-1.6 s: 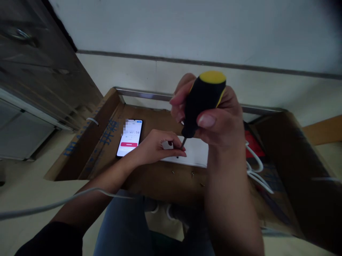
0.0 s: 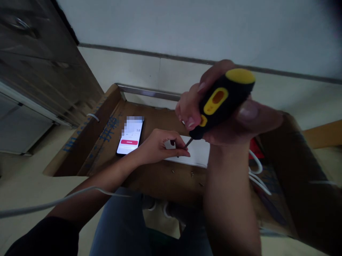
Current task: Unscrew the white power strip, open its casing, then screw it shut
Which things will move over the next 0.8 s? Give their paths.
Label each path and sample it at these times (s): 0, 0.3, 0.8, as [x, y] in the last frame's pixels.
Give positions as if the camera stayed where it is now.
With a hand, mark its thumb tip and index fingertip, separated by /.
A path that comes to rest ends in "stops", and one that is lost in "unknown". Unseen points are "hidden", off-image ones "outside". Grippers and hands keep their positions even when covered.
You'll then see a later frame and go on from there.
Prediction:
black and yellow screwdriver: [216, 108] [218, 106] [209, 108]
left hand: [190, 156]/[184, 153] [188, 153]/[190, 153] [185, 150]/[193, 156]

